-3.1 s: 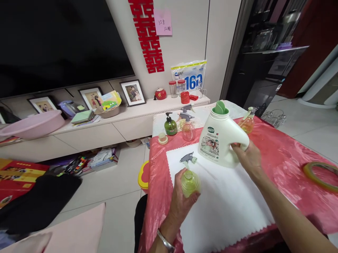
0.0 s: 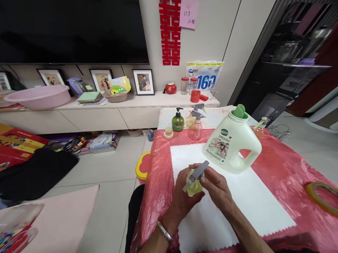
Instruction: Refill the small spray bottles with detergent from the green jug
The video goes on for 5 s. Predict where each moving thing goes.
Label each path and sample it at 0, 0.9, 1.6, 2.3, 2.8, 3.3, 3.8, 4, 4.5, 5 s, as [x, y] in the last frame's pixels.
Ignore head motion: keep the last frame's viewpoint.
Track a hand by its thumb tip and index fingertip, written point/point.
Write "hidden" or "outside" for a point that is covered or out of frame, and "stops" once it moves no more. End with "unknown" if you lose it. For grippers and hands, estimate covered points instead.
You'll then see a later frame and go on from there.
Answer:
right hand: [199, 177]/[194, 170] [195, 181]/[194, 171] [196, 182]/[194, 170] [199, 179]/[195, 169] [198, 178]/[193, 171] [198, 179]/[193, 170] [196, 178]/[192, 171] [195, 179]/[193, 172] [202, 177]/[192, 169] [207, 170]/[195, 169]

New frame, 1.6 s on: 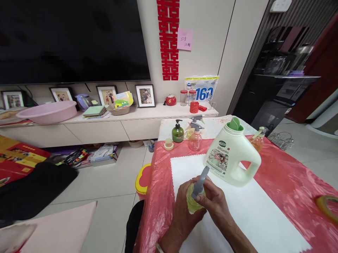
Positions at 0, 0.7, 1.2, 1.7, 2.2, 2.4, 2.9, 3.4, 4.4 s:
yellow ribbed spray bottle: [194, 198] [194, 200] [195, 200] [194, 199] [194, 199] [193, 199] [195, 199] [195, 202] [194, 206]
gray spray head with green trigger: [200, 183] [200, 183] [201, 183] [200, 183] [201, 182] [201, 183] [202, 181] [203, 184] [205, 196]
right hand: [197, 196]/[194, 183] [200, 193]/[195, 183] [198, 193]/[194, 184] [198, 193]/[193, 184] [196, 193]/[192, 185] [196, 193]/[194, 185] [203, 191]/[192, 183] [207, 183]/[195, 182] [202, 210]/[189, 194]

